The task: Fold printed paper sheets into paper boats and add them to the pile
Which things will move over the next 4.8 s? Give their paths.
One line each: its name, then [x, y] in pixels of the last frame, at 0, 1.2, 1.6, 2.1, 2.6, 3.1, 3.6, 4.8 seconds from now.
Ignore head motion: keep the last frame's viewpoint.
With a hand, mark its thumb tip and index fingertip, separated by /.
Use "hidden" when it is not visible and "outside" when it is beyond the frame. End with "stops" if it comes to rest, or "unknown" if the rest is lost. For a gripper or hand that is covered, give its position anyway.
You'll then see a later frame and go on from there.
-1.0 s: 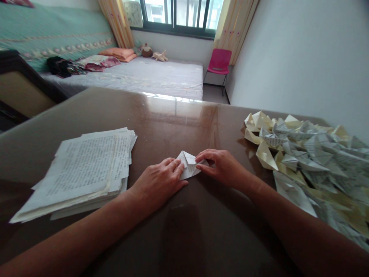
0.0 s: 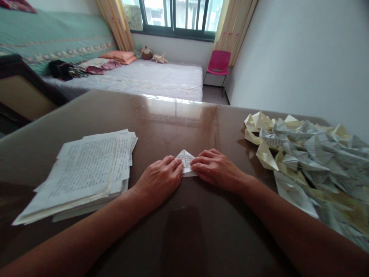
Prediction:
folded white printed paper sheet: [186, 165] [185, 168] [188, 167] [186, 164] [186, 167] [186, 166] [187, 165] [191, 151]
left hand: [182, 174]/[184, 169] [176, 163]/[175, 165] [179, 170]/[186, 162] [181, 179]/[187, 171] [174, 178]/[176, 175] [168, 172]/[171, 176] [171, 170]/[174, 170] [178, 158]/[172, 143]
right hand: [196, 173]/[193, 172] [195, 164]/[196, 166] [196, 164]/[197, 162] [196, 174]/[191, 170] [211, 183]/[202, 170] [195, 165]/[199, 160] [197, 163]/[195, 162] [202, 156]/[202, 156]

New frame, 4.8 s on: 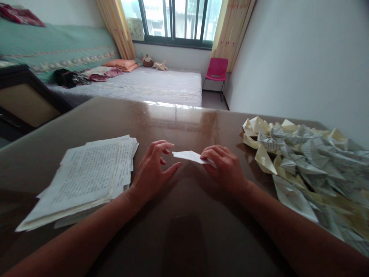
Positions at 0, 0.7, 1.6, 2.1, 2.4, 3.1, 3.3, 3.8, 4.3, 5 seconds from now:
folded white printed paper sheet: [190, 156] [190, 165] [192, 166] [193, 164] [193, 164] [192, 165] [187, 166] [185, 167] stops
left hand: [178, 163]/[173, 148] [182, 177]/[178, 181] [181, 169]/[174, 172] [186, 182]/[195, 174] [185, 183]/[194, 174] [182, 176]/[187, 170] [187, 177]/[190, 167] [183, 179]/[188, 176] [183, 179]/[189, 176] [182, 179]/[192, 171]
right hand: [201, 161]/[201, 161] [205, 171]/[201, 174] [206, 165]/[208, 163] [206, 165]/[203, 161] [207, 178]/[201, 173] [205, 171]/[206, 168] [198, 172]/[198, 172] [206, 161]/[203, 162] [197, 173]/[201, 168] [199, 171]/[196, 171]

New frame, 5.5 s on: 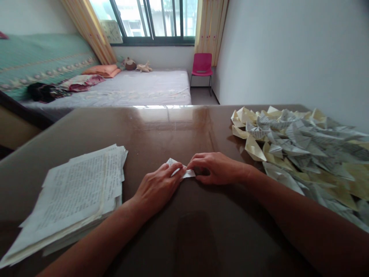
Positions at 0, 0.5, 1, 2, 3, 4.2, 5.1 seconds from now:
folded white printed paper sheet: [179, 167] [178, 167] [179, 167] [172, 186] [170, 190] [181, 160] [183, 180]
left hand: [181, 179]/[188, 171] [174, 171]/[181, 161] [175, 169]/[178, 155] [178, 178]/[174, 173] [177, 180]/[174, 176] [176, 164]/[174, 160] [176, 170]/[180, 170]
right hand: [198, 178]/[188, 173] [189, 167]/[189, 164] [190, 166]/[191, 168] [188, 171]/[186, 169] [185, 180]/[184, 175] [186, 194]/[194, 200] [196, 168]/[198, 167]

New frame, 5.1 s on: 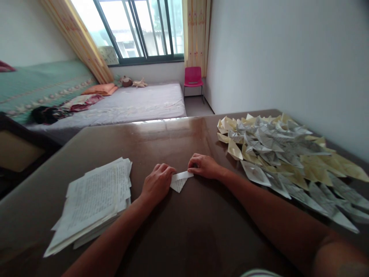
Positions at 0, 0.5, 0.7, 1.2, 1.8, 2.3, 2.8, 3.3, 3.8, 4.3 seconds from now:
folded white printed paper sheet: [179, 181] [184, 174] [182, 172] [182, 171] [179, 177] [179, 176] [178, 178] [178, 176] [178, 174] [175, 174]
left hand: [173, 174]/[176, 174] [186, 178]/[185, 170] [183, 175]/[181, 169] [181, 172]/[180, 171] [181, 171]/[180, 171] [179, 169]/[178, 171] [181, 172]/[179, 172] [183, 176]/[182, 174] [180, 182]/[184, 174] [176, 182]/[181, 175]
right hand: [189, 171]/[190, 170] [194, 159]/[194, 162] [194, 161]/[194, 164] [192, 165]/[191, 166] [190, 169]/[187, 169] [190, 172]/[185, 166] [185, 168]/[185, 169] [187, 168]/[185, 169] [187, 171]/[185, 171] [187, 172]/[185, 173]

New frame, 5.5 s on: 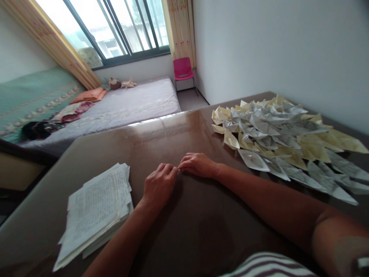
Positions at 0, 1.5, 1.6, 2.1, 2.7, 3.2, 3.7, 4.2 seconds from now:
folded white printed paper sheet: [177, 168] [177, 161] [177, 159] [176, 159] [175, 159] [173, 163] [172, 157] [164, 165]
left hand: [176, 174]/[177, 175] [165, 168]/[164, 166] [164, 167]/[163, 167] [163, 165]/[164, 164] [163, 165]/[164, 166] [162, 166]/[165, 166] [158, 165]/[163, 160] [160, 173]/[163, 153]
right hand: [181, 170]/[179, 172] [191, 163]/[195, 166] [190, 162]/[196, 165] [190, 162]/[197, 165] [190, 162]/[195, 166] [185, 168]/[195, 169] [182, 164]/[190, 168] [179, 171]/[186, 177]

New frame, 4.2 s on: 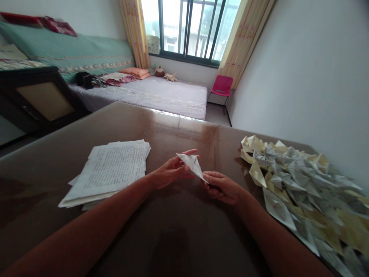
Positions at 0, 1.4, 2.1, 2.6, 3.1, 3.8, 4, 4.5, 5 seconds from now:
folded white printed paper sheet: [193, 164] [203, 175] [199, 175] [198, 181] stops
left hand: [191, 170]/[196, 152] [202, 178]/[203, 167] [199, 179]/[202, 167] [190, 177]/[194, 173] [189, 182]/[194, 183] [191, 184]/[197, 187] [190, 184]/[196, 187] [189, 185]/[192, 187] [191, 184]/[191, 184]
right hand: [205, 177]/[207, 185] [198, 189]/[198, 168] [203, 176]/[199, 171] [204, 176]/[201, 172] [209, 185]/[201, 182] [201, 185]/[193, 173] [203, 185]/[195, 169] [209, 194]/[202, 187] [204, 189]/[198, 185]

